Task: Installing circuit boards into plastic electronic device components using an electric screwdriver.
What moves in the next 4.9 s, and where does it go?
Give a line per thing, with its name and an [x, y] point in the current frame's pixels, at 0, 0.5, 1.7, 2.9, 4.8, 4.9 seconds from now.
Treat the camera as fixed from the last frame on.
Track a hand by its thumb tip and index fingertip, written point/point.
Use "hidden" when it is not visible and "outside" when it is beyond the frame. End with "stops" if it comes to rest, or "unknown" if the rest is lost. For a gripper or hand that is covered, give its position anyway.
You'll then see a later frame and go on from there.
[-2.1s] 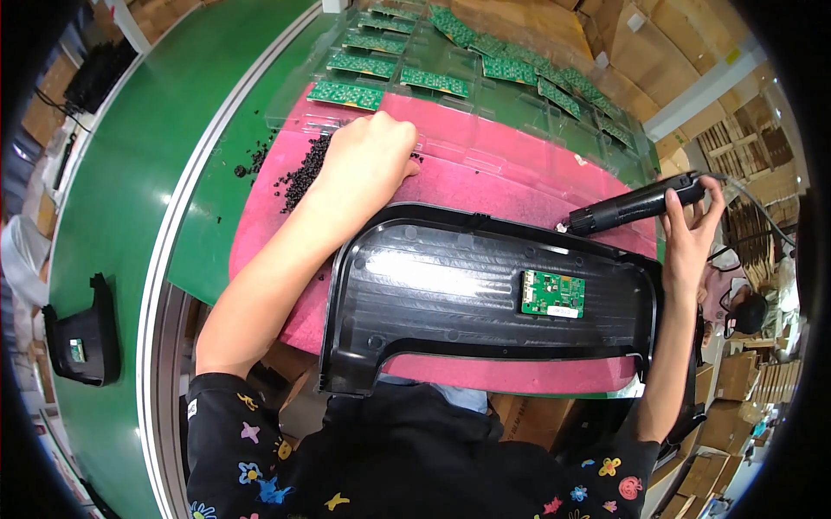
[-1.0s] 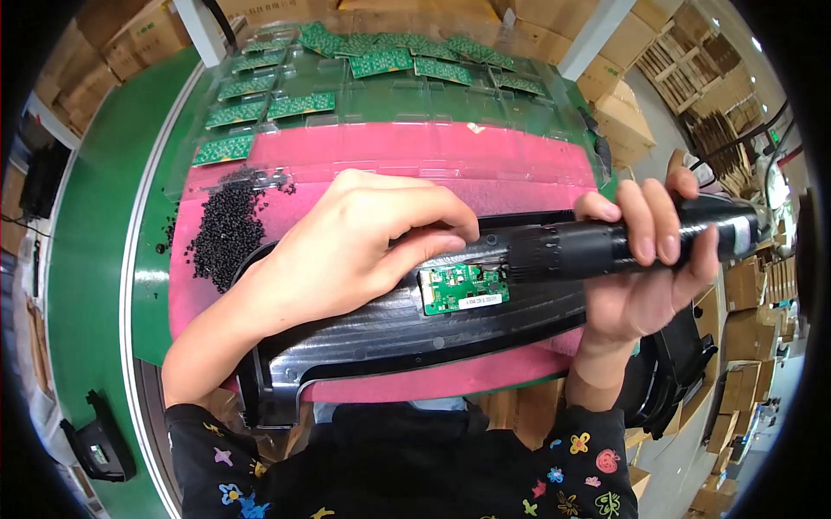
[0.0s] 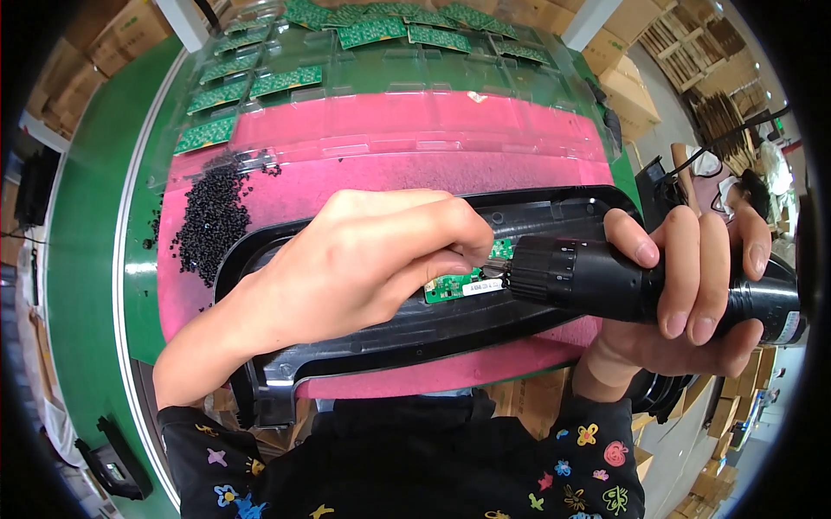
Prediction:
black electric screwdriver: [649, 285] [664, 258] [633, 166] [611, 313] [539, 160] [528, 153]
left hand: [460, 267]/[471, 246] [418, 254]/[467, 211] [392, 285]/[442, 257] [439, 271]/[459, 267] [396, 228]/[389, 220] [395, 231]/[387, 224]
right hand: [749, 351]/[757, 259] [726, 314]/[721, 215] [591, 165]/[567, 129] [694, 384]/[719, 293] [475, 193]/[470, 132] [462, 194]/[459, 135]

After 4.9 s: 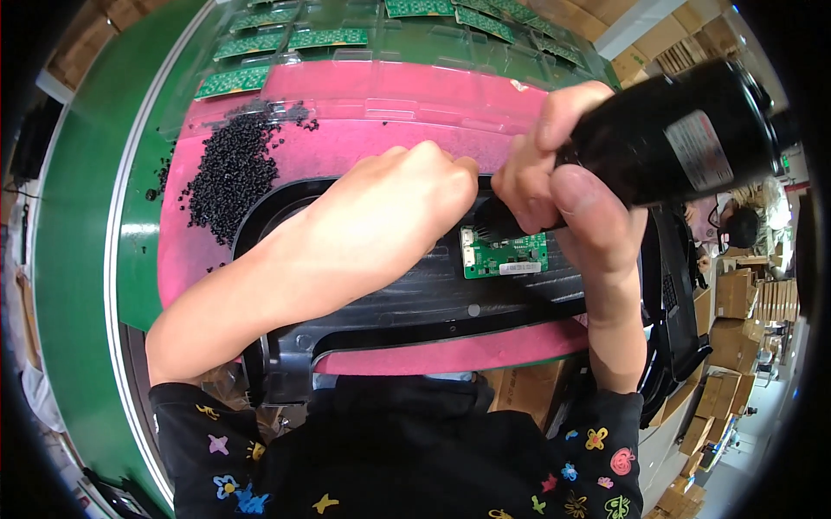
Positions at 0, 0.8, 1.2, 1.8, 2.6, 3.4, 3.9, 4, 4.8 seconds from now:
black electric screwdriver: [623, 153] [676, 269] [671, 287] [641, 270] [620, 242] [681, 303] [686, 243] [686, 241] [679, 245]
left hand: [447, 208]/[438, 199] [501, 235]/[507, 219] [499, 247]/[506, 228] [479, 214]/[469, 203] [465, 236]/[452, 229] [509, 294]/[519, 254] [467, 202]/[495, 160] [457, 193]/[502, 161] [456, 156]/[497, 115]
right hand: [569, 177]/[554, 123] [761, 317]/[758, 253] [751, 342]/[753, 263] [592, 318]/[606, 231] [567, 325]/[549, 232] [757, 369]/[765, 295] [693, 267]/[672, 215] [692, 265]/[671, 214] [664, 266]/[643, 208]

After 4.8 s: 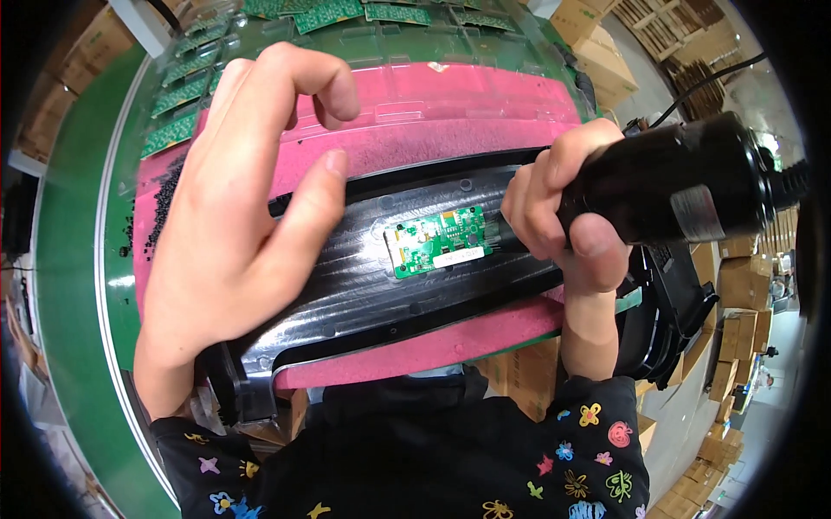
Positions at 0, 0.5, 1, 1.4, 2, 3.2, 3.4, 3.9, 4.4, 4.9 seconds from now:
black electric screwdriver: [636, 192] [539, 104] [520, 111] stops
black plastic housing: [390, 266] [421, 292] [46, 336] [66, 353] [66, 370] [76, 416] stops
black plastic housing: hidden [691, 251] [691, 251] [655, 212] [732, 241] [375, 284] [377, 283] [372, 267] [385, 286] [385, 286]
green circuit board: [243, 72] [243, 72] [243, 72] [243, 72] [243, 72] [243, 72] [243, 72] [205, 57] [343, 303] [415, 248]
green circuit board: [438, 241] [438, 272] hidden [63, 364] [68, 385] [76, 439] stops
left hand: [313, 166]/[333, 112] [265, 275]/[249, 262] [83, 386]/[72, 370] [82, 413]/[83, 403] [77, 378]/[70, 372] [216, 313]/[195, 328] [217, 312]/[199, 330] [202, 308]/[185, 318] [296, 338]/[290, 265] [356, 302]/[357, 219]
right hand: [588, 225]/[559, 158] [612, 110]/[597, 96] [704, 170]/[713, 163] [667, 216]/[672, 215] [767, 239]/[760, 228] [342, 161]/[329, 121] [279, 96]/[264, 58] [228, 55]/[224, 43] [362, 267]/[337, 215] [469, 281]/[479, 199]

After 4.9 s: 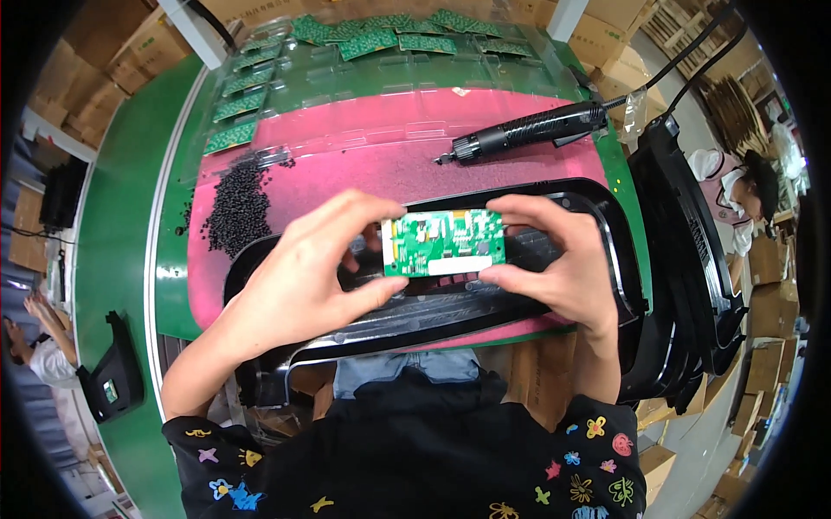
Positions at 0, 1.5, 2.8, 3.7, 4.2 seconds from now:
black electric screwdriver: [528, 132] [507, 94] [462, 205] [494, 156] [505, 137]
green circuit board: [443, 243] [426, 264] [409, 235] stops
left hand: [392, 284]/[398, 216] [389, 285]/[385, 236] [388, 272]/[383, 257] [383, 298]/[389, 271] [382, 301]/[390, 267]
right hand: [487, 275]/[496, 205] [545, 54]/[583, 41] [609, 252]/[610, 166] unknown

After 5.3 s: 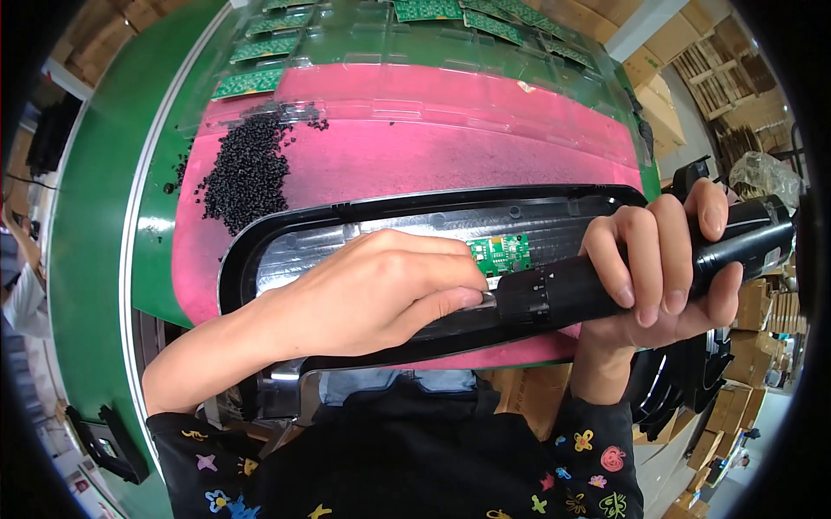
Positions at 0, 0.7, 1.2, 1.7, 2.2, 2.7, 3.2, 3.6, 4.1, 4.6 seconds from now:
black electric screwdriver: [645, 272] [640, 290] [636, 301] [671, 266] [671, 257] [662, 266] [666, 262] [659, 307] [637, 279] [623, 253]
left hand: [463, 305]/[467, 287] [452, 302]/[448, 281] [463, 322]/[467, 285] [433, 254]/[435, 241] [419, 271]/[425, 255] [420, 278]/[425, 259] [422, 270]/[421, 255] [460, 305]/[459, 289] [407, 224]/[406, 190] [256, 188]/[258, 163]
right hand: [737, 274]/[719, 219] [730, 332]/[728, 260] [730, 344]/[733, 270] [709, 318]/[701, 238] [671, 314]/[667, 241] [668, 325]/[672, 257] [668, 336]/[656, 250] [732, 341]/[731, 282] [687, 350]/[694, 231] [595, 261]/[605, 168]

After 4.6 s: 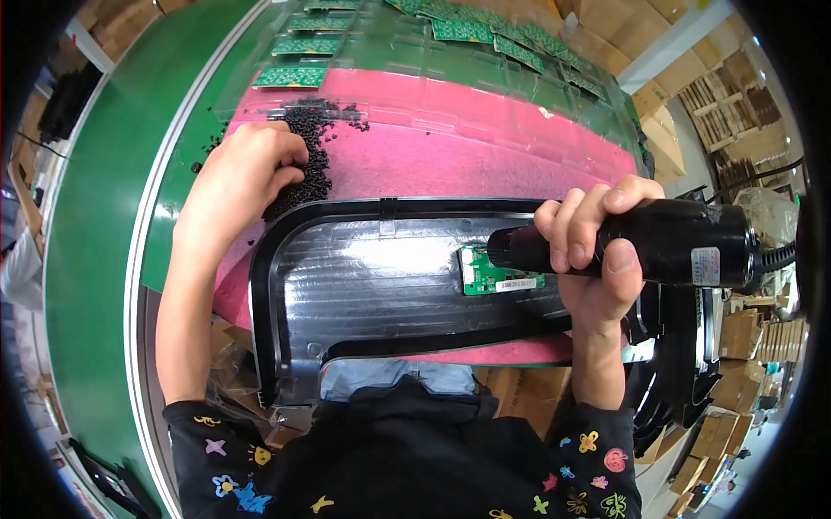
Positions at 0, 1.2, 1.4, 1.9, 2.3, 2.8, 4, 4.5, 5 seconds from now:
black electric screwdriver: [630, 244] [641, 259] [658, 294] [647, 311] [637, 303] [632, 281] [525, 150] stops
black plastic housing: [435, 275] [435, 275] [435, 275] [435, 275] [435, 275] [435, 275] [445, 263] [79, 106] hidden
black plastic housing: hidden hidden hidden hidden hidden hidden [728, 299] [683, 269] [754, 282]
left hand: [294, 177]/[299, 153] [494, 264]/[498, 249] [497, 266]/[497, 260] [485, 287]/[488, 272] [470, 280]/[477, 262] [459, 251]/[470, 237] [275, 375]/[287, 349] [84, 388]/[84, 353] unknown
right hand: [609, 247]/[616, 180] [729, 254]/[710, 220] [749, 309]/[737, 270] [738, 339]/[733, 285] [720, 336]/[710, 269] [614, 300]/[601, 235] [666, 193]/[669, 160] [700, 286]/[709, 278] [771, 301]/[774, 302]

